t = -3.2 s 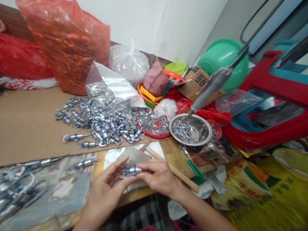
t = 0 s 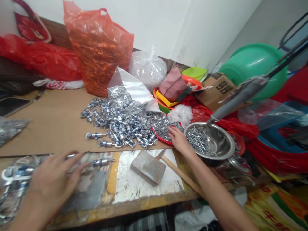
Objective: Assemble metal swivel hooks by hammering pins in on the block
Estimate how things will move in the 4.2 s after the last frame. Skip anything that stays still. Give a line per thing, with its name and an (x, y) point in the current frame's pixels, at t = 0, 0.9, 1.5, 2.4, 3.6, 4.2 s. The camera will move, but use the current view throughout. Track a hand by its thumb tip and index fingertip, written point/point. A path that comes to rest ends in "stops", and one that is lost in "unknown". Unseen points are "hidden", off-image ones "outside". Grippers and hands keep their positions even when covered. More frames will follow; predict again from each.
silver and blue swivel hook: (100, 163) (107, 161) (143, 166) (152, 175) (153, 177) (154, 182)
right hand: (170, 136)/(166, 131) (166, 133)/(165, 132) (147, 165)/(147, 169) (158, 180)/(153, 174) (165, 190)/(155, 188) (157, 188)/(155, 184)

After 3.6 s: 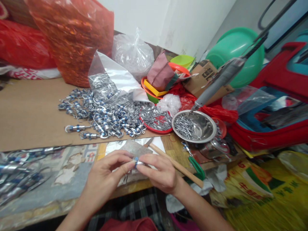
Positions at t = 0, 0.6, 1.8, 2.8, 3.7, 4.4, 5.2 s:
wooden-handled hammer: (173, 163) (173, 163) (173, 163) (173, 163) (173, 163) (173, 163) (164, 163)
left hand: (134, 162)/(135, 165) (134, 162)/(135, 166) (134, 164)/(126, 148) (132, 164)/(120, 147) stops
right hand: (147, 172)/(136, 171) (139, 171)/(137, 168) (154, 133)/(152, 134) (155, 122)/(156, 122) (136, 155)/(134, 159) (144, 152)/(140, 150) (168, 171)/(154, 161)

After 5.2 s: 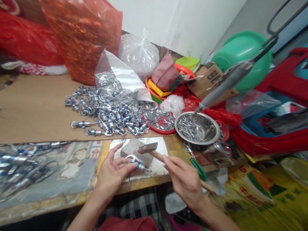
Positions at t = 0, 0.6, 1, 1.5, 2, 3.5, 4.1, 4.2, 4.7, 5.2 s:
wooden-handled hammer: (168, 162) (178, 163) (178, 163) (178, 163) (178, 163) (178, 163) (178, 163) (178, 163) (173, 161) (168, 158)
left hand: (138, 164)/(123, 144) (135, 164)/(135, 164) (136, 160)/(139, 162) (135, 161)/(135, 151) (136, 164)/(140, 163) (137, 159)/(123, 144) stops
right hand: (171, 170)/(158, 160) (155, 122)/(152, 120) (154, 120)/(152, 120) (142, 153)/(137, 152) (140, 162)/(145, 154) (164, 126)/(161, 125) (141, 157)/(133, 158) (139, 157)/(131, 160) (137, 159)/(133, 160) (159, 148)/(157, 143)

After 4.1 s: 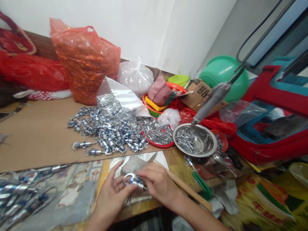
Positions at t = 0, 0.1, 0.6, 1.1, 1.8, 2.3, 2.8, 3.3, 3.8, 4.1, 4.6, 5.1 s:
wooden-handled hammer: (178, 182) (178, 182) (173, 179) (167, 176) (173, 192) (169, 172) (176, 178) stops
silver and blue swivel hook: (135, 182) (135, 182) (135, 182) (136, 183) (137, 183) (139, 184) (138, 182) (140, 183) (138, 187) (141, 190) (136, 190) (136, 183)
left hand: (137, 183)/(123, 162) (137, 183)/(123, 162) (136, 184)/(123, 162) (137, 184)/(123, 163) (137, 184)/(123, 162) (139, 185)/(138, 180) (134, 177)/(135, 178) (136, 183)/(132, 167) (136, 188)/(135, 172) (135, 188)/(138, 185) (135, 184)/(136, 188) (139, 183)/(127, 165)
right hand: (141, 176)/(134, 178) (139, 177)/(132, 180) (137, 179)/(133, 180) (159, 165)/(157, 160) (170, 190)/(155, 177) (161, 165)/(158, 158) (160, 140)/(160, 141) (145, 176)/(138, 178) (142, 187)/(139, 177) (144, 196)/(142, 180) (147, 191)/(137, 192) (155, 146)/(152, 145)

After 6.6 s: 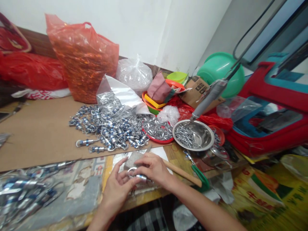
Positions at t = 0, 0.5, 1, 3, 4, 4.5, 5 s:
wooden-handled hammer: (173, 168) (173, 166) (176, 175) (170, 165) stops
bunch of silver and blue swivel hooks: (23, 196) (23, 196) (23, 196) outside hidden hidden hidden
handful of silver and blue swivel hooks: hidden hidden hidden hidden (84, 122) (101, 120) (97, 163)
left hand: (141, 175)/(128, 158) (141, 175)/(129, 158) (142, 175)/(129, 158) (18, 168)/(16, 170) unknown
right hand: (135, 168)/(135, 165) (171, 168)/(168, 161) (180, 180)/(168, 169) outside/(31, 168) (143, 166)/(143, 155) (165, 131)/(166, 128) (157, 132)/(158, 129)

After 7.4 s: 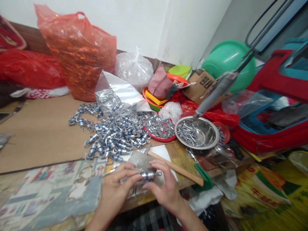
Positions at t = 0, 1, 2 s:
silver and blue swivel hook: (147, 175) (143, 177) (140, 176)
left hand: (139, 175)/(141, 176) (142, 177)/(132, 159) (141, 179)/(131, 159)
right hand: (148, 181)/(150, 168) (153, 157)/(150, 158) (147, 171)/(139, 174)

